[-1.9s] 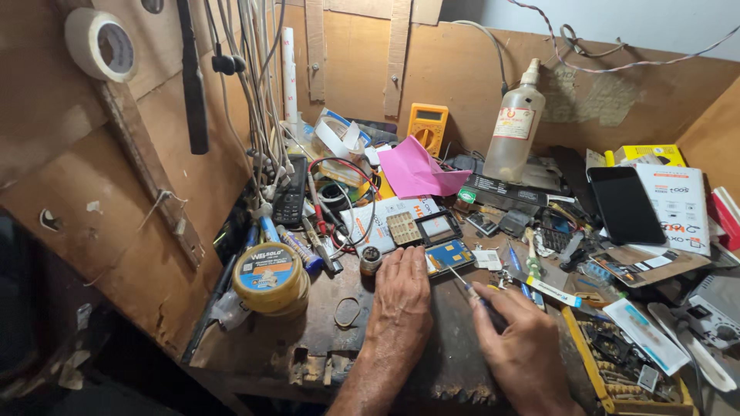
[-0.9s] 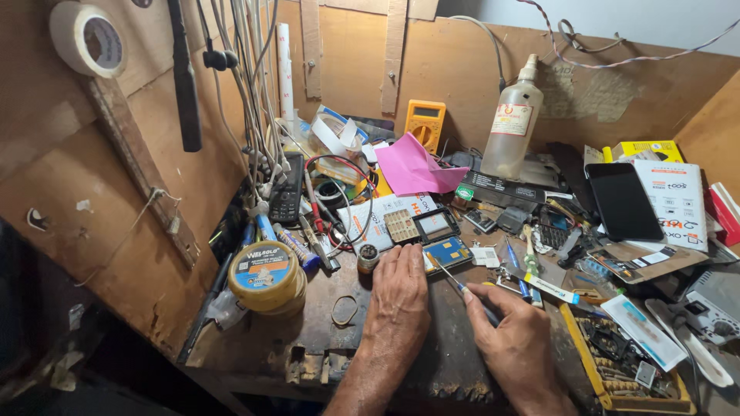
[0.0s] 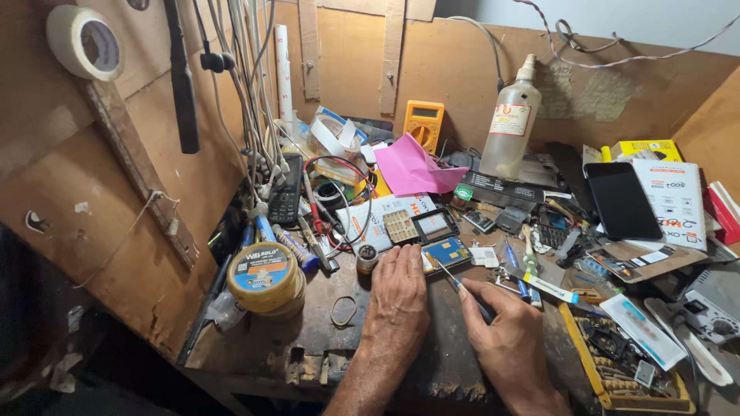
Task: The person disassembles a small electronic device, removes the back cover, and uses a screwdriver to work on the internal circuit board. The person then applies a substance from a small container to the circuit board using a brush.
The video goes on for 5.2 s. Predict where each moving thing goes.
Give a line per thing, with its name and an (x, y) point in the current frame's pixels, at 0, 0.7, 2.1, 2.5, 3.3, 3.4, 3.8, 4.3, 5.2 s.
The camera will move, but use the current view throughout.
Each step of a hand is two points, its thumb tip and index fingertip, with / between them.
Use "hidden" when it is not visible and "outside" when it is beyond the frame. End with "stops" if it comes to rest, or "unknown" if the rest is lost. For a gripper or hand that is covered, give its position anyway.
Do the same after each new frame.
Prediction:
right hand: (464, 293)/(466, 281) (467, 311)/(467, 288) (460, 315)/(456, 289) (467, 316)/(462, 289) (474, 293)/(475, 291) (477, 290)/(475, 295) (477, 291)/(473, 312) (486, 288)/(482, 301) (470, 287)/(475, 294)

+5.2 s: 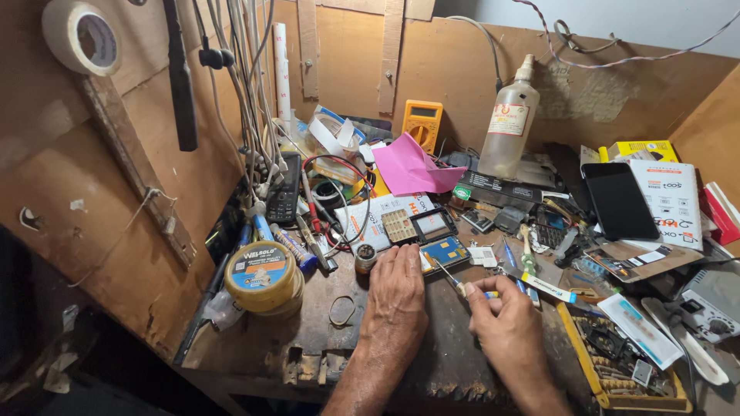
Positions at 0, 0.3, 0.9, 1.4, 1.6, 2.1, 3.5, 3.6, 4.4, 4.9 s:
small screwdriver with dark blue handle: (466, 292) (464, 291) (505, 306) (526, 294) (518, 286) (516, 307) stops
right hand: (468, 287)/(472, 294) (461, 292)/(468, 289) (496, 310)/(509, 301) (519, 298)/(534, 297) (502, 285)/(522, 280) (713, 316)/(725, 315) (731, 339)/(700, 321) (719, 343)/(697, 319) (691, 333)/(676, 319) (698, 338)/(682, 322)

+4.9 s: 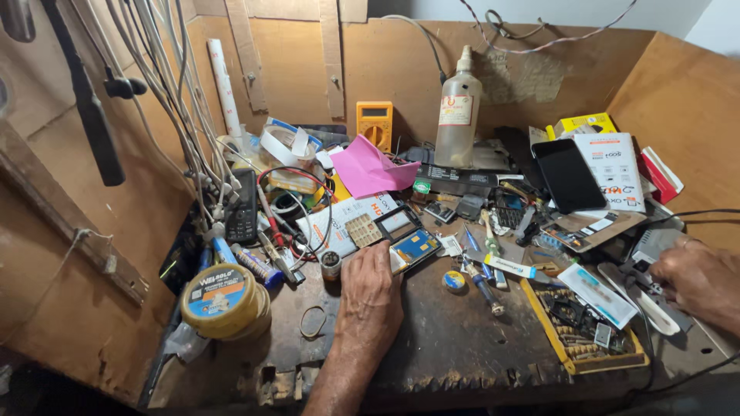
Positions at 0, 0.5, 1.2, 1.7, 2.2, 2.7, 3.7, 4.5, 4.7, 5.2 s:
left hand: (394, 277)/(386, 241) (394, 279)/(384, 240) (391, 281)/(385, 239) (392, 281)/(385, 240) (393, 279)/(382, 241) (394, 278)/(384, 242) (402, 281)/(388, 240) (395, 284)/(387, 245) (394, 286)/(387, 245) (373, 269)/(364, 233)
right hand: (661, 291)/(646, 279) (662, 289)/(646, 279) (659, 290)/(655, 279) (660, 282)/(663, 278) (682, 277)/(687, 276) (660, 280)/(692, 288) (636, 310)/(637, 304) (491, 292)/(504, 282) (503, 297)/(513, 285) (469, 292)/(476, 281)

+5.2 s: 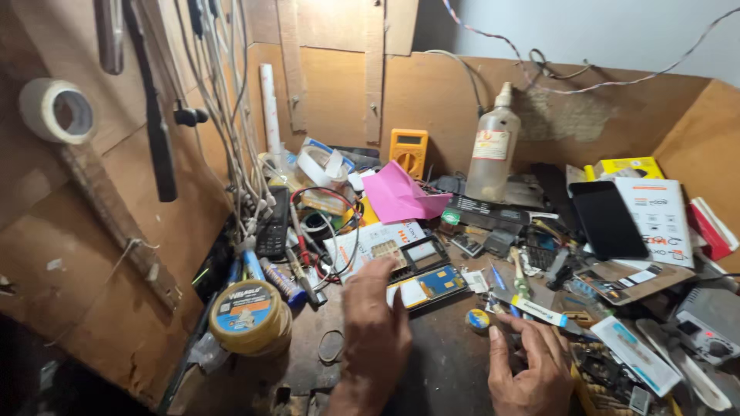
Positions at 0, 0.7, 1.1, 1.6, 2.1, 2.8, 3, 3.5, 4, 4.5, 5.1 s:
small screwdriver with dark blue handle: (508, 326) (510, 323) (524, 328) (480, 334) (476, 338) (477, 338) (480, 335) (480, 334) stops
left hand: (398, 296)/(392, 260) (386, 303)/(376, 263) (421, 306)/(417, 268) (422, 310)/(409, 269) stops
right hand: (494, 331)/(503, 320) (504, 331)/(516, 317) (509, 322)/(522, 316) (474, 330)/(478, 315) (469, 334)/(471, 318) (472, 333)/(475, 317) (475, 333)/(478, 319) (473, 333)/(476, 318) (473, 331)/(477, 318) stops

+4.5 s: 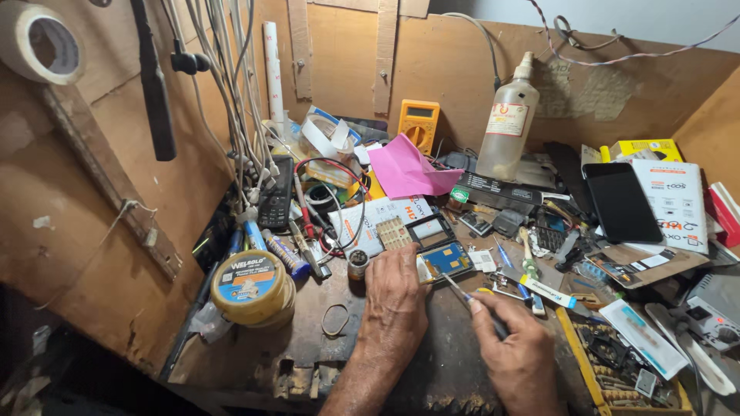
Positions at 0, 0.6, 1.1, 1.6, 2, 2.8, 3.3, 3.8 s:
small screwdriver with dark blue handle: (482, 311) (482, 306) (475, 304) (472, 308) (478, 303) (480, 305) (499, 304) (518, 282)
right hand: (477, 308)/(479, 296) (477, 304)/(478, 293) (469, 304)/(471, 289) (467, 319)/(466, 292) (470, 310)/(473, 287) (481, 328)/(470, 295) (488, 311)/(497, 287) (507, 277)/(519, 275)

